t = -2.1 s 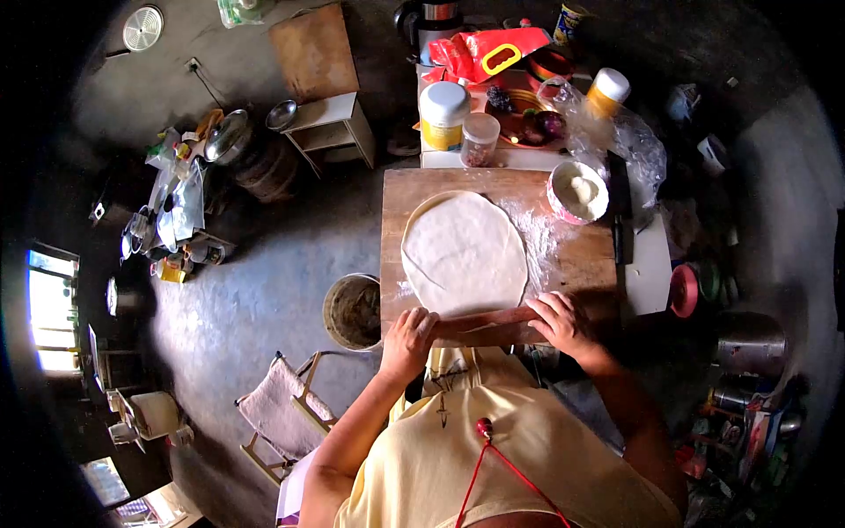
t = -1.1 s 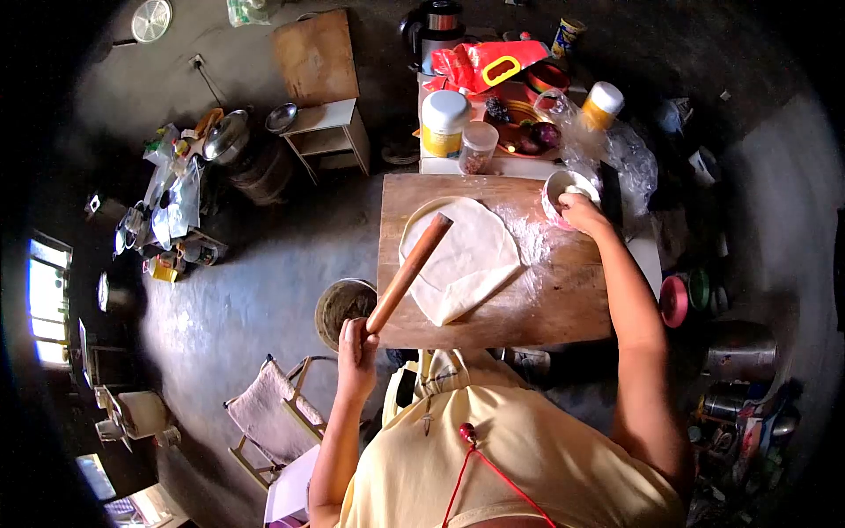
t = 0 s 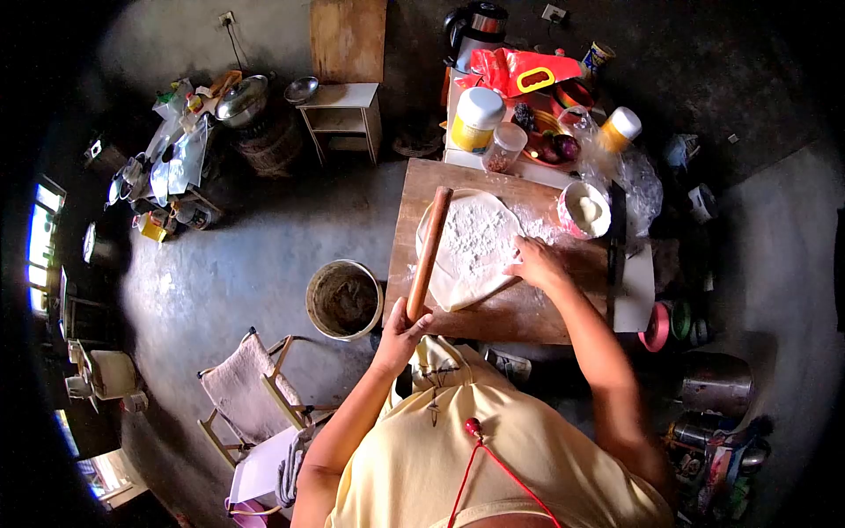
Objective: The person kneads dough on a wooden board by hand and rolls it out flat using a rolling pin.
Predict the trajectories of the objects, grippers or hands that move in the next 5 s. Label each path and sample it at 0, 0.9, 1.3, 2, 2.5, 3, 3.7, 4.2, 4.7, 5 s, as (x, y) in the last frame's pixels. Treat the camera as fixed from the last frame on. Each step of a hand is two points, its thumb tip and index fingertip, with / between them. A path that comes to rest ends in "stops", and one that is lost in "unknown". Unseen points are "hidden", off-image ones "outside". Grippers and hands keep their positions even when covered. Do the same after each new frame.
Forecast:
wooden rolling pin: (428, 256) (443, 261) (417, 252) (462, 243) (460, 262) (459, 268) (466, 266) (450, 268) (449, 263) (455, 259)
round dough sheet: (469, 248) (476, 259) (471, 256) (471, 256) (471, 256) (477, 253) (486, 241) stops
left hand: (432, 315)/(424, 312) (445, 316)/(437, 314) (421, 309)/(413, 310) (410, 254)/(413, 236) (417, 270)/(409, 265) (436, 270)/(434, 281) (455, 272)/(466, 256) (442, 276)/(453, 265) (458, 272)/(481, 248) (470, 256)/(486, 236)
right hand: (509, 266)/(518, 248) (527, 312)/(518, 314) (461, 229)/(478, 193) (510, 267)/(516, 250) (481, 298)/(486, 271) (444, 320)/(458, 294) (476, 285)/(487, 267) (455, 291)/(464, 278) (454, 279)/(477, 256) (473, 253)/(495, 230)

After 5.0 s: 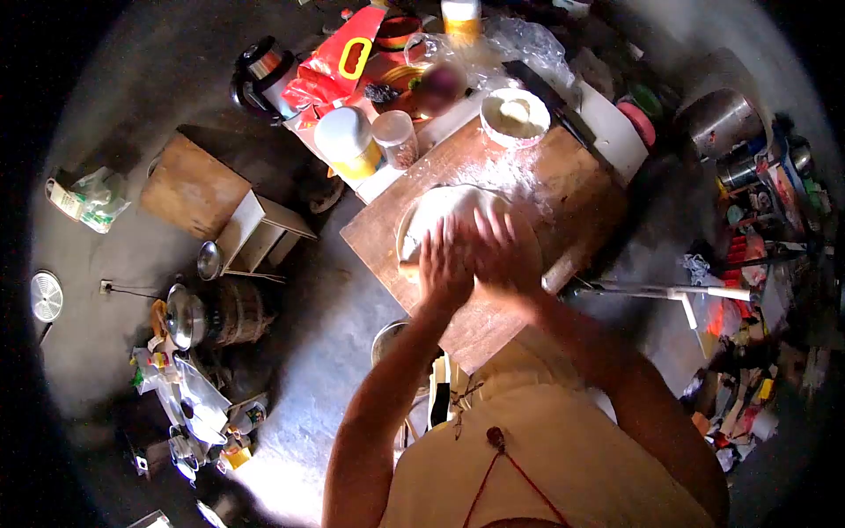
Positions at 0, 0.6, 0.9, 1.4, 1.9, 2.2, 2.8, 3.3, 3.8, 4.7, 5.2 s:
wooden rolling pin: (462, 275) (460, 286) (464, 325) (462, 240) (461, 257) (457, 213) (504, 282) (512, 281) (442, 218) (485, 239) (547, 251)
round dough sheet: (466, 232) (465, 236) (468, 251) (463, 228) (457, 225) (457, 206) (495, 265) (496, 268) (439, 212) (444, 238) (468, 238)
left hand: (469, 256)/(464, 228) (469, 254)/(462, 225) (485, 321)/(469, 284) (458, 218)/(442, 185) (444, 245)/(429, 207) (437, 234)/(428, 205) (484, 264)/(446, 247) (508, 301)/(469, 278) (433, 247)/(404, 231) (493, 281)/(462, 270) (537, 300)/(528, 280)
right hand: (471, 256)/(467, 221) (472, 256)/(469, 222) (476, 329)/(473, 284) (470, 226)/(484, 185) (474, 257)/(477, 203) (493, 214)/(474, 194) (498, 255)/(488, 206) (536, 289)/(508, 240) (468, 206)/(447, 177) (484, 181)/(459, 181) (569, 201)/(553, 196)

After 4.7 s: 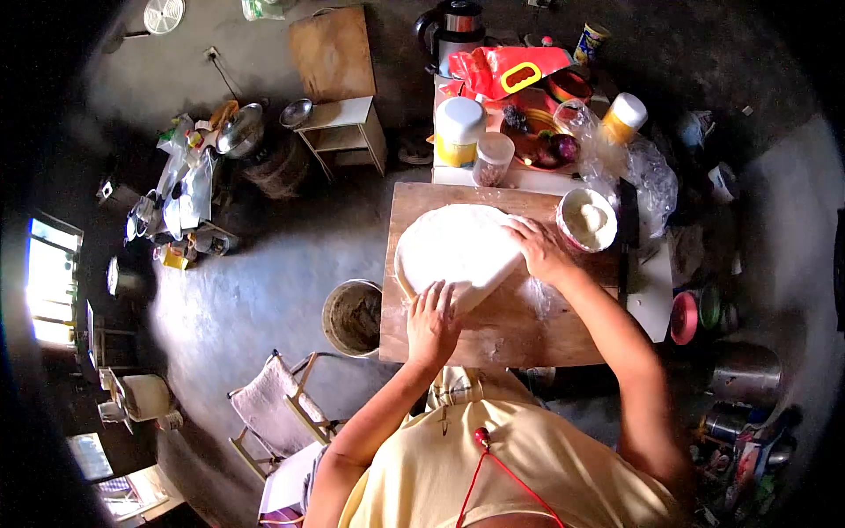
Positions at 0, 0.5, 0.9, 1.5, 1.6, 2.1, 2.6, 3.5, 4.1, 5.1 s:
wooden rolling pin: (483, 281) (517, 332) (485, 302) (464, 308) (460, 331) (465, 312) (473, 340) (466, 338) (454, 336) (410, 335)
round dough sheet: (457, 253) (472, 269) (472, 269) (469, 270) (470, 269) (468, 271) (472, 274) (470, 278) (468, 278) (462, 280)
left hand: (460, 314)/(446, 285) (476, 358)/(484, 337) (436, 306)/(441, 291) (447, 295)/(442, 262) (444, 325)/(442, 290) (439, 297)/(438, 267) (436, 337)/(437, 321) (442, 344)/(444, 308) (426, 326)/(436, 311) (399, 321)/(407, 290)
right hand: (522, 243)/(505, 227) (567, 315)/(559, 299) (536, 314)/(539, 297) (474, 297)/(494, 253) (473, 324)/(493, 281) (488, 291)/(514, 255) (508, 351)/(511, 336) (487, 348)/(506, 309) (487, 356)/(488, 335) (427, 341)/(455, 307)

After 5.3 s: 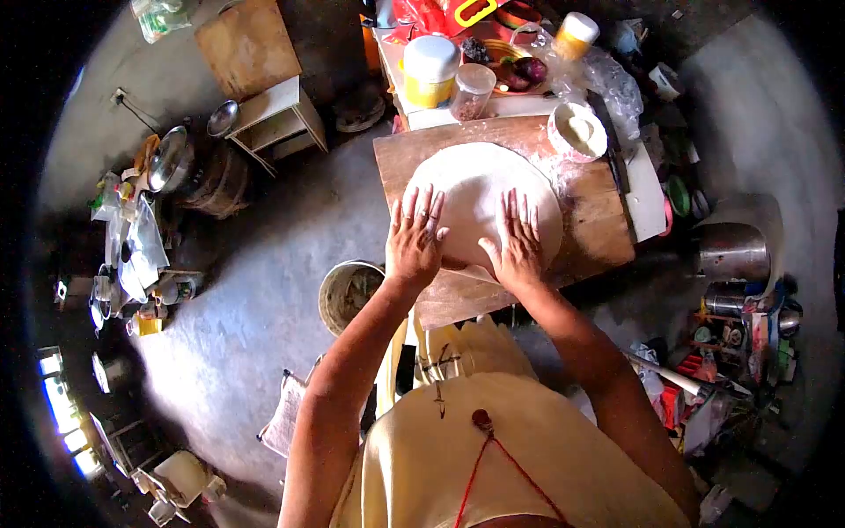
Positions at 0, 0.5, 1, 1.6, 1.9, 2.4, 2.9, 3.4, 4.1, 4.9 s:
wooden rolling pin: (462, 265) (460, 308) (472, 229) (437, 290) (473, 276) (498, 259) (518, 290) (495, 212) (497, 253) (475, 263)
round dough sheet: (481, 211) (485, 214) (486, 215) (488, 216) (488, 216) (492, 217) (499, 215) (494, 219) (487, 216) (487, 212)
left hand: (443, 231)/(440, 195) (416, 299)/(423, 283) (457, 196)/(454, 159) (405, 296)/(406, 270) (443, 284)/(434, 264) (470, 267)/(460, 234) (486, 300)/(482, 286) (458, 190)/(426, 168) (477, 268)/(466, 249) (445, 286)/(439, 254)
right hand: (480, 242)/(504, 196) (496, 317)/(500, 302) (483, 226)/(508, 183) (473, 314)/(466, 281) (503, 277)/(501, 259) (509, 240)/(518, 193) (555, 282)/(539, 268) (494, 178)/(491, 129) (527, 247)/(520, 229) (513, 275)/(502, 244)

